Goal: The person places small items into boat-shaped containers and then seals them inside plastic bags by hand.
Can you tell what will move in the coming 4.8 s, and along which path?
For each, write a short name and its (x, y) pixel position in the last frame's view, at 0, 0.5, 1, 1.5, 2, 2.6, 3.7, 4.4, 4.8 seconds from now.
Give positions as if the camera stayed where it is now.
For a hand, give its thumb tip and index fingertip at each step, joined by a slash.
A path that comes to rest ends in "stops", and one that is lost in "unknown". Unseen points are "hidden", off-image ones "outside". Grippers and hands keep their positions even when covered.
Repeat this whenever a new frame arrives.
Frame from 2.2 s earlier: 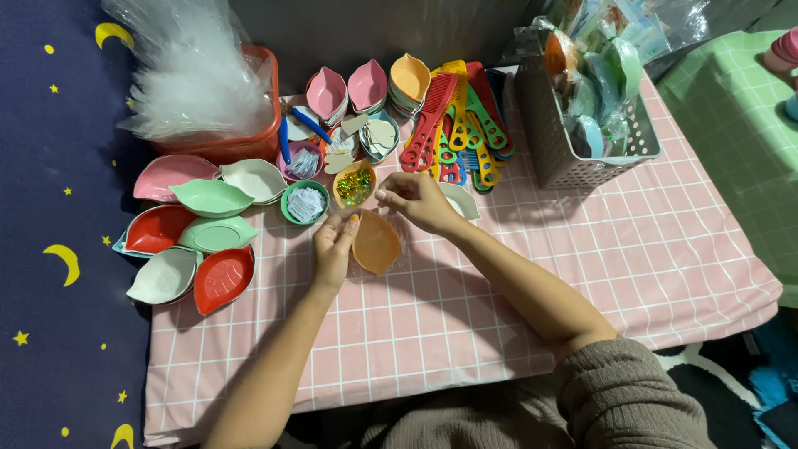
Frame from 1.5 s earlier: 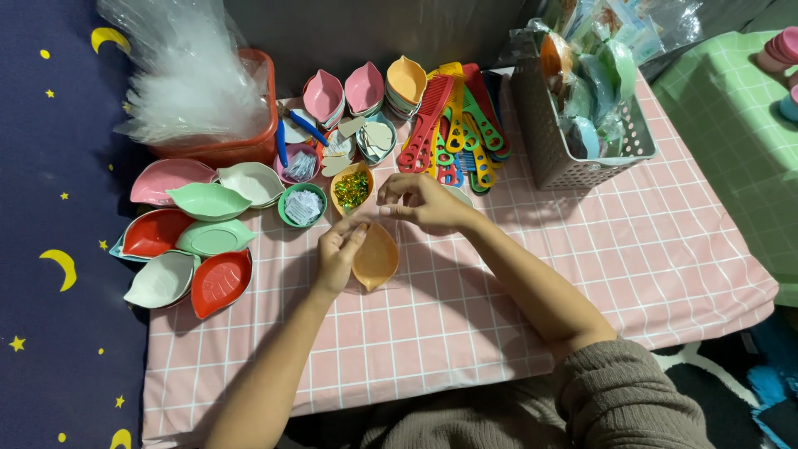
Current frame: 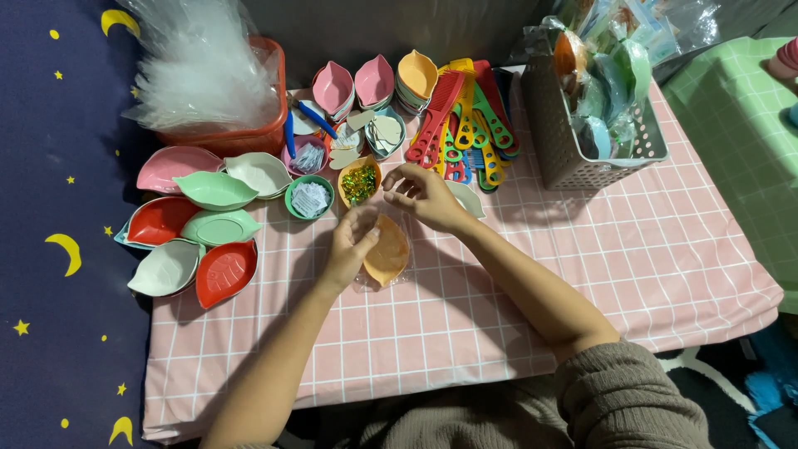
orange leaf-shaped dish: (385, 251) (387, 252) (365, 252) (293, 248) (307, 249) (323, 252) (334, 251) (337, 245) (336, 241)
clear plastic bag: (383, 242) (383, 244) (364, 242) (291, 237) (298, 238) (314, 241) (327, 241) (331, 236) (331, 234)
small white paper label: hidden hidden hidden hidden (312, 183) (329, 162) (325, 200) (332, 219) (337, 245)
left hand: (383, 230)/(378, 207) (384, 230)/(376, 205) (362, 238)/(353, 212) (276, 234)/(264, 215) (289, 236)/(277, 217) (308, 237)/(299, 219) (336, 254)/(308, 217) (343, 267)/(294, 204) (344, 265)/(294, 204)
right hand: (383, 198)/(385, 189) (381, 202)/(383, 196) (374, 176)/(371, 180) (307, 210)/(295, 202) (310, 197)/(295, 180) (323, 156)/(323, 145) (320, 202)/(300, 188) (330, 198)/(290, 172) (328, 197)/(290, 174)

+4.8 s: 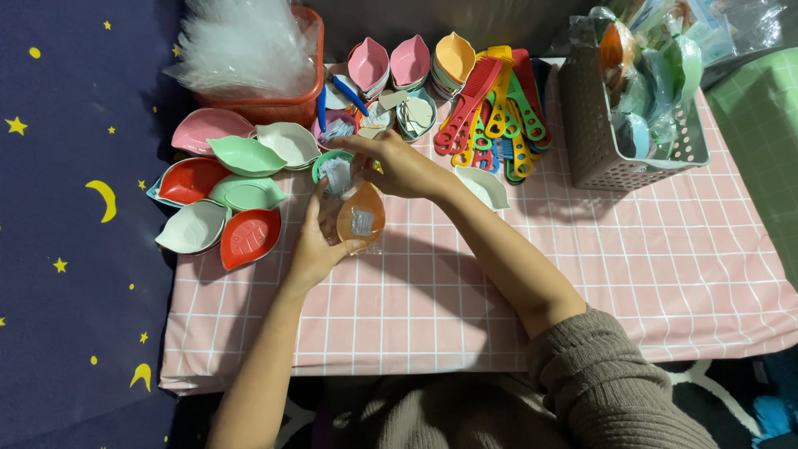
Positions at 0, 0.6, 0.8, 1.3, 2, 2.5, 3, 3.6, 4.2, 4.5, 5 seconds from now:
orange leaf-shaped dish: (360, 217) (374, 200) (407, 201) (409, 224) (409, 236) (410, 238) (412, 242) (417, 244) (424, 246) stops
clear plastic bag: (358, 210) (370, 192) (402, 192) (407, 220) (407, 232) (407, 236) (410, 240) stops
small white paper label: (362, 222) (376, 207) (405, 205) (408, 226) (411, 236) (412, 241) (414, 246) hidden hidden hidden hidden
left hand: (367, 242)/(323, 177) (376, 228)/(329, 172) (410, 223)/(363, 166) (406, 190)/(401, 188) (406, 201)/(400, 196) (405, 199)/(399, 194) (405, 204)/(401, 205) (399, 202)/(391, 194) (404, 204)/(403, 203) (400, 203)/(400, 202) (395, 201)/(394, 196)
right hand: (359, 172)/(325, 144) (378, 166)/(373, 162) (403, 167)/(397, 165) (405, 184)/(395, 187) (412, 189)/(397, 190) (411, 189)/(397, 192) (412, 199)/(407, 212) (408, 203)/(404, 210) (404, 205)/(399, 212) (402, 209)/(402, 220) (406, 208)/(406, 213)

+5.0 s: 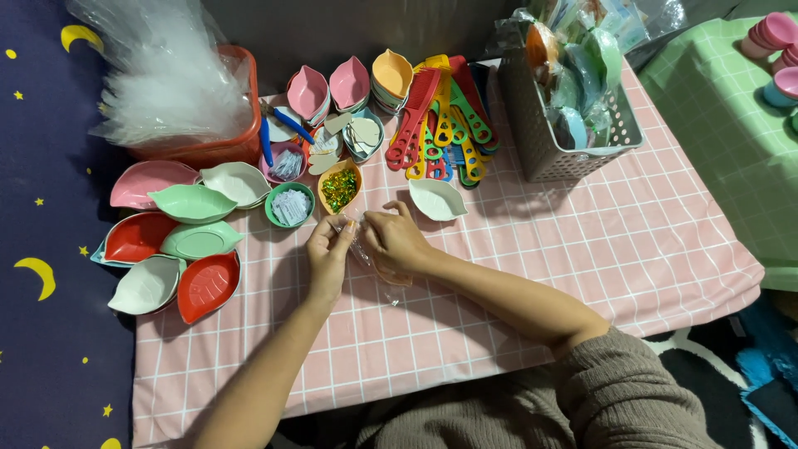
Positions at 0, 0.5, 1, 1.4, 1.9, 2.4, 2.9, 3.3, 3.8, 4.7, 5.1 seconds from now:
orange leaf-shaped dish: (391, 263) (393, 267) (394, 270) (395, 273) (387, 262) (380, 278) (372, 276) (361, 269) (362, 267) (352, 239) (347, 236)
clear plastic bag: (379, 261) (383, 264) (390, 278) (389, 274) (382, 257) (378, 270) (369, 270) (359, 265) (359, 261) (348, 235) (343, 234)
small white paper label: hidden hidden hidden hidden hidden (380, 283) (372, 280) (362, 273) (362, 271) (354, 240) (349, 239)
left hand: (352, 224)/(351, 219) (355, 224)/(352, 221) (353, 223)/(352, 219) (360, 225)/(353, 220) (364, 227)/(360, 211) (374, 248)/(377, 241) (363, 249)/(366, 239) (351, 238)/(358, 234) (353, 236)/(359, 231) (331, 219)/(324, 216) (327, 213)/(319, 213)
right hand: (366, 228)/(368, 233) (365, 238)/(365, 239) (356, 247)/(362, 244) (360, 242)/(362, 241) (365, 222)/(352, 221) (355, 237)/(342, 238) (370, 189)/(364, 183) (353, 174)/(357, 173) (350, 177)/(353, 172) (329, 206)/(328, 195) (319, 212)/(319, 205)

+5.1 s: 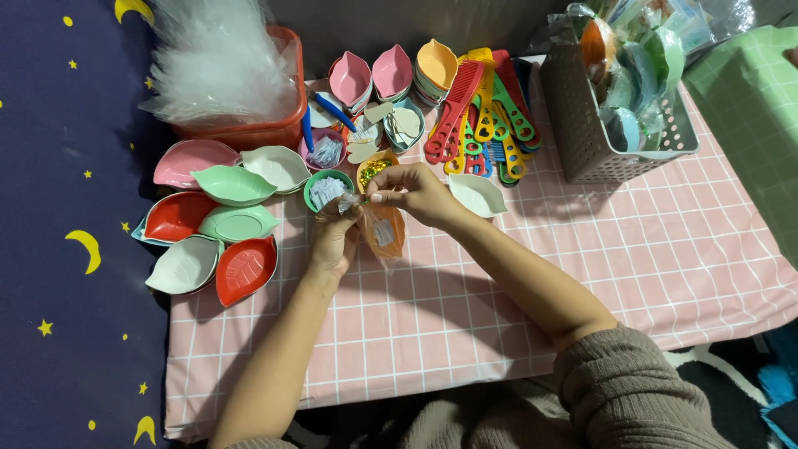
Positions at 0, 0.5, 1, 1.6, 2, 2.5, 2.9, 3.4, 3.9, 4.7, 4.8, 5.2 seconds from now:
orange leaf-shaped dish: (383, 229) (382, 236) (379, 230) (376, 239) (379, 247) (369, 254) (371, 237) (369, 229) (370, 233) (385, 250) stops
clear plastic bag: (379, 227) (379, 233) (376, 228) (373, 235) (376, 242) (369, 249) (371, 233) (369, 227) (370, 229) (383, 246) stops
small white paper label: (384, 232) (382, 240) (381, 233) (377, 242) (378, 252) (368, 259) (371, 241) (370, 232) (370, 238) (387, 253) stops
gold twist tie: (368, 201) (368, 202) (369, 206) (365, 209) (370, 220) (368, 225) (369, 203) (370, 198) (363, 199) (372, 220) (372, 222) hidden
left hand: (364, 204)/(356, 205) (368, 209)/(360, 204) (360, 209)/(354, 201) (359, 209)/(349, 194) (363, 213)/(354, 196) (372, 213)/(359, 192) (367, 204)/(359, 199) (371, 201)/(365, 198) (357, 196)/(358, 194) (368, 215)/(364, 211) (371, 213)/(367, 208) (367, 226)/(375, 199)
right hand: (361, 203)/(361, 196) (363, 202)/(369, 195) (365, 201)/(371, 192) (361, 203)/(359, 196) (363, 216)/(361, 203) (362, 223)/(355, 210) (364, 199)/(362, 190) (364, 193)/(367, 185) (362, 197)/(365, 194) (365, 212)/(365, 212) (363, 214)/(362, 217) (363, 220)/(361, 225)

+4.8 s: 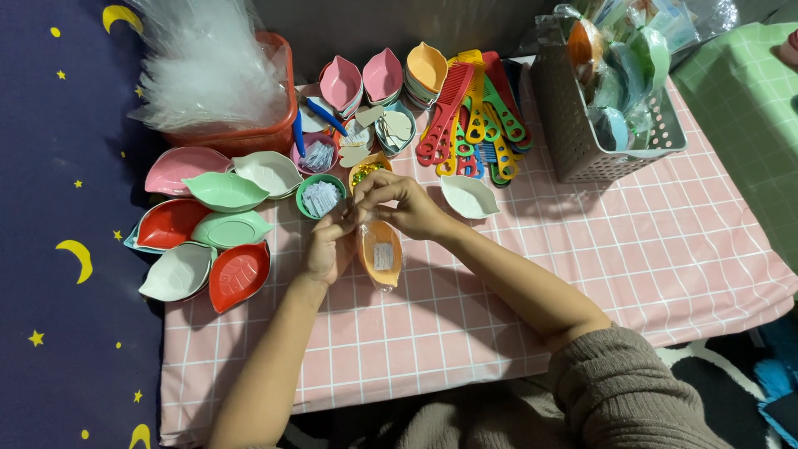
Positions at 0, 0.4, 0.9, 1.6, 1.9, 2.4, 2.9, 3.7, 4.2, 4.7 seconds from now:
orange leaf-shaped dish: (380, 253) (381, 256) (414, 221) (662, 86) (711, 85) (646, 108) (640, 117) stops
clear plastic bag: (379, 249) (380, 254) (413, 217) (668, 84) (716, 82) (646, 105) (639, 114) stops
small white paper label: (383, 256) (385, 258) (415, 221) (640, 99) (690, 99) (642, 121) hidden hidden hidden hidden
left hand: (363, 215)/(360, 210) (361, 228)/(368, 201) (353, 204)/(363, 199) (378, 220)/(386, 211) (380, 222)/(387, 214) (381, 225)/(391, 217) (383, 229)/(391, 218) (369, 219)/(374, 224) (321, 200)/(323, 196) (333, 219)/(313, 187)
right hand: (356, 217)/(355, 219) (355, 222)/(354, 228) (399, 192)/(394, 199) (730, 45)/(729, 39) (783, 48)/(779, 41) (663, 64)/(664, 61) (645, 84)/(644, 70) (563, 88)/(549, 86) (399, 241)/(405, 242) (425, 243)/(421, 241)

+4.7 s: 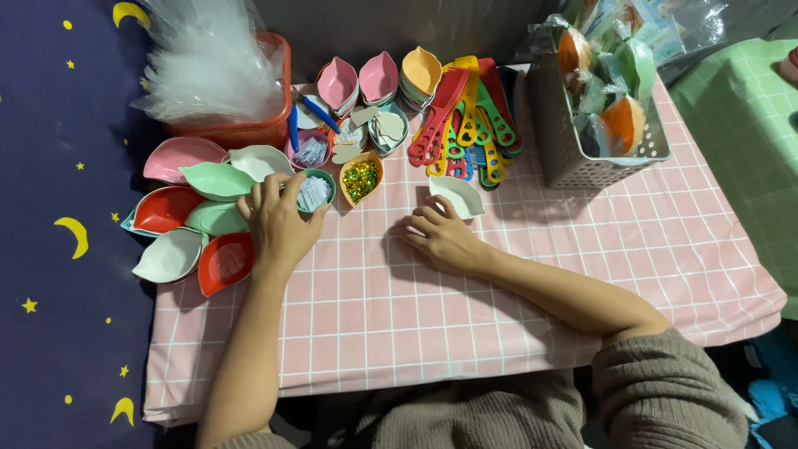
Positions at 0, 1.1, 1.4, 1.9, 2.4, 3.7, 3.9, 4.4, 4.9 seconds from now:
clear plastic bag: hidden hidden hidden (196, 99) (315, 156) (431, 287) (432, 290) (433, 294) (431, 287)
left hand: (320, 211)/(301, 179) (241, 164)/(226, 157) (205, 122)/(188, 108) (153, 95)/(150, 71) (264, 142)/(271, 124) (418, 259)/(420, 240) (419, 260)/(422, 240) (424, 270)/(420, 248) (410, 248)/(410, 248)
right hand: (407, 238)/(404, 237) (448, 220)/(443, 206) (449, 218)/(442, 207) (448, 218)/(440, 206) (450, 217)/(445, 200) (437, 246)/(438, 239) (437, 249)/(438, 242) (437, 249)/(442, 251) (447, 244)/(447, 251)

